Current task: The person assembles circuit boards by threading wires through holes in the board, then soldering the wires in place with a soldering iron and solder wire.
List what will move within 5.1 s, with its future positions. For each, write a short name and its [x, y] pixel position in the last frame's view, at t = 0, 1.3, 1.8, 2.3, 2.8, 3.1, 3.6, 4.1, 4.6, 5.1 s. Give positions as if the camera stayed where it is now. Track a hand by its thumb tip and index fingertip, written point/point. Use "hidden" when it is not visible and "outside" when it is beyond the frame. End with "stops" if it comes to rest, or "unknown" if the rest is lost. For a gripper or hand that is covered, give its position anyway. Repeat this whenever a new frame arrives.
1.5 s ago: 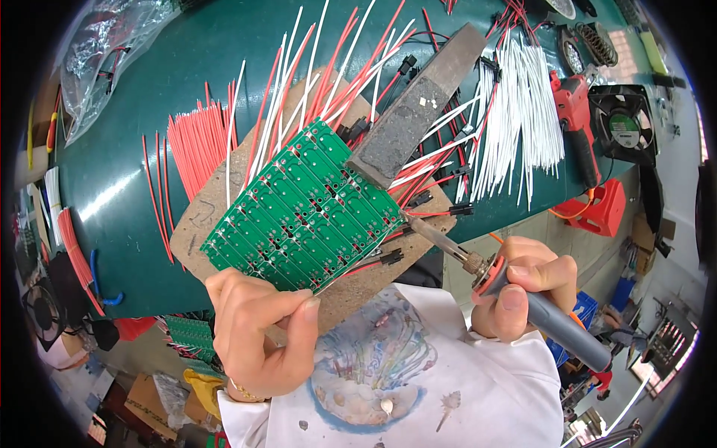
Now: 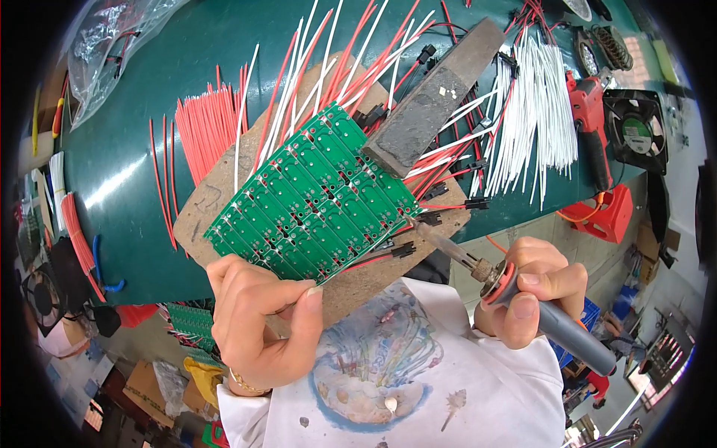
soldering iron with grey handle: [510, 288] [481, 310] [486, 307] [491, 298] [458, 315] [457, 316] [441, 324] [440, 334] [431, 342] [413, 342]
thin silver solder wire: [356, 261] [344, 268] [342, 265] [361, 249] [340, 267] [339, 266] [334, 270] [323, 280] [322, 284] [315, 282]
left hand: [306, 286]/[304, 290] [308, 291]/[303, 294] [316, 284]/[310, 281] [325, 272]/[319, 272] [317, 287]/[310, 289] [311, 284]/[306, 285] [314, 282]/[305, 280] [306, 295]/[295, 290] [299, 301]/[296, 300] [296, 298]/[290, 294]
right hand: [500, 294]/[531, 278] [487, 333]/[500, 308] [498, 322]/[508, 297] [512, 308]/[519, 286] [449, 327]/[484, 309] [466, 338]/[480, 309] [429, 333]/[465, 316] [451, 355]/[465, 326] [434, 359]/[457, 333] [399, 353]/[430, 336]

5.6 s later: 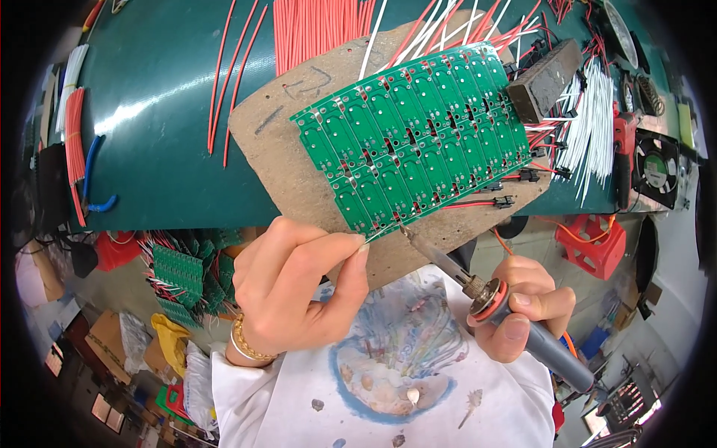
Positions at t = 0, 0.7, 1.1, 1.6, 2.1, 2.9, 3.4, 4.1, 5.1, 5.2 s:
soldering iron with grey handle: [495, 305] [477, 315] [458, 316] [488, 310] [505, 299] [476, 273] [475, 267] [481, 280] [486, 251] [492, 254]
thin silver solder wire: [381, 233] [364, 240] [371, 235] [384, 243] [331, 233] [342, 202] [336, 194] [321, 197] [361, 185] [366, 186]
left hand: [351, 250]/[352, 240] [340, 255]/[340, 245] [336, 249]/[342, 238] [355, 253]/[360, 242] [314, 245]/[305, 234] [323, 220]/[312, 201] [315, 213]/[304, 193] [306, 214]/[288, 199] [335, 209]/[334, 192] [336, 212]/[335, 195]
right hand: [504, 323]/[523, 294] [467, 356]/[499, 311] [447, 337]/[476, 315] [509, 332]/[517, 302] [530, 335]/[531, 296] [494, 313]/[516, 265] [498, 307]/[516, 263] [507, 316]/[516, 270] [484, 268]/[527, 235] [488, 269]/[530, 238]

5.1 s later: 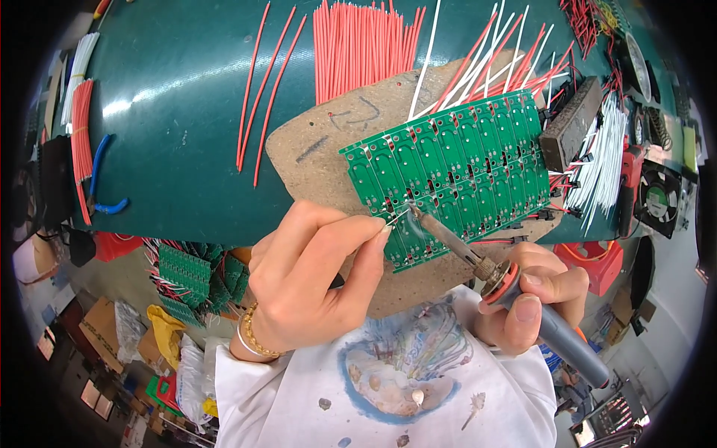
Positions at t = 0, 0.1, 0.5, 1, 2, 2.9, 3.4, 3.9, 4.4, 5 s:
soldering iron with grey handle: [506, 288] [512, 291] [517, 287] [527, 282] [509, 287] [538, 278] [530, 281] [530, 284] [544, 283] [559, 277]
thin silver solder wire: [397, 217] [401, 218] [407, 228] [424, 219] [423, 197] [400, 194] [437, 190] [416, 197] [438, 207] [454, 214]
left hand: [368, 237]/[373, 225] [369, 240]/[374, 228] [367, 246]/[381, 231] [383, 236]/[398, 222] [378, 215]/[390, 204] [379, 219]/[376, 203] [403, 205]/[415, 188] [391, 215]/[403, 197] [401, 231]/[416, 214] [413, 230]/[432, 213]
right hand: [504, 303]/[542, 276] [507, 304]/[545, 279] [524, 301]/[546, 281] [533, 297]/[560, 270] [504, 305]/[538, 282] [560, 299]/[563, 273] [535, 295]/[556, 273] [544, 306]/[558, 279] [545, 305]/[569, 276] [571, 303]/[576, 278]

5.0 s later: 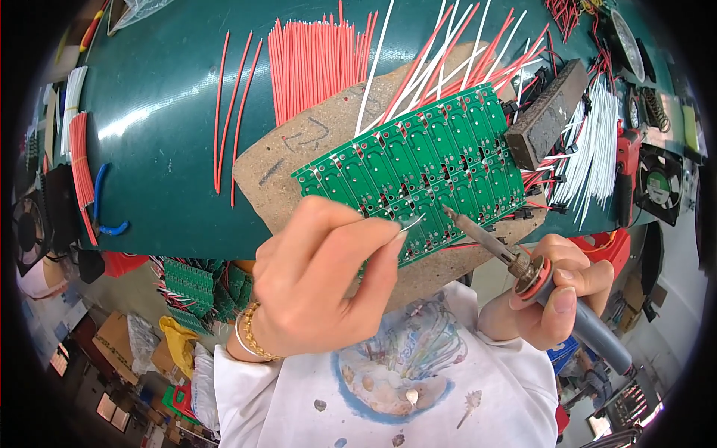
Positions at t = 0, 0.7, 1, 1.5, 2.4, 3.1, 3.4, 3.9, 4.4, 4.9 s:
soldering iron with grey handle: [536, 282] [520, 277] [525, 278] [515, 276] [541, 267] [545, 268] [553, 263] [555, 262] [557, 264] [543, 265]
thin silver solder wire: [413, 223] [414, 200] [407, 198] [396, 196] [431, 189] [439, 198] [452, 196] [451, 182] [450, 177] [433, 182]
left hand: [376, 240]/[386, 224] [384, 215]/[390, 202] [378, 221]/[383, 200] [359, 219]/[379, 196] [398, 207]/[407, 191] [390, 224]/[416, 205] [410, 216]/[429, 199] [412, 199]/[429, 186] [411, 195]/[424, 179] [393, 199]/[413, 188]
right hand: [548, 311]/[556, 282] [516, 285]/[554, 259] [521, 296]/[553, 273] [511, 290]/[542, 270] [561, 273]/[559, 256] [553, 273]/[574, 252] [577, 270]/[573, 255] [578, 278]/[572, 256] [572, 282]/[573, 261] [560, 275]/[559, 260]

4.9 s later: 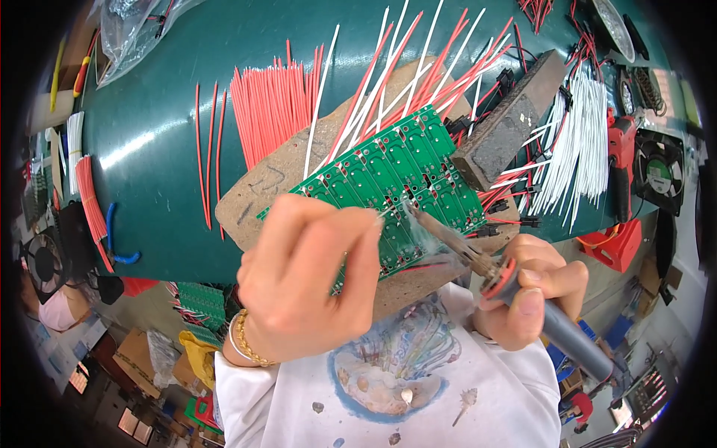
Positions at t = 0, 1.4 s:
soldering iron with grey handle: [507, 284] [535, 271]
thin silver solder wire: [390, 209] [428, 206]
left hand: [355, 228]/[367, 219] [393, 224]/[411, 211]
right hand: [524, 296]/[529, 278] [535, 270]/[561, 251]

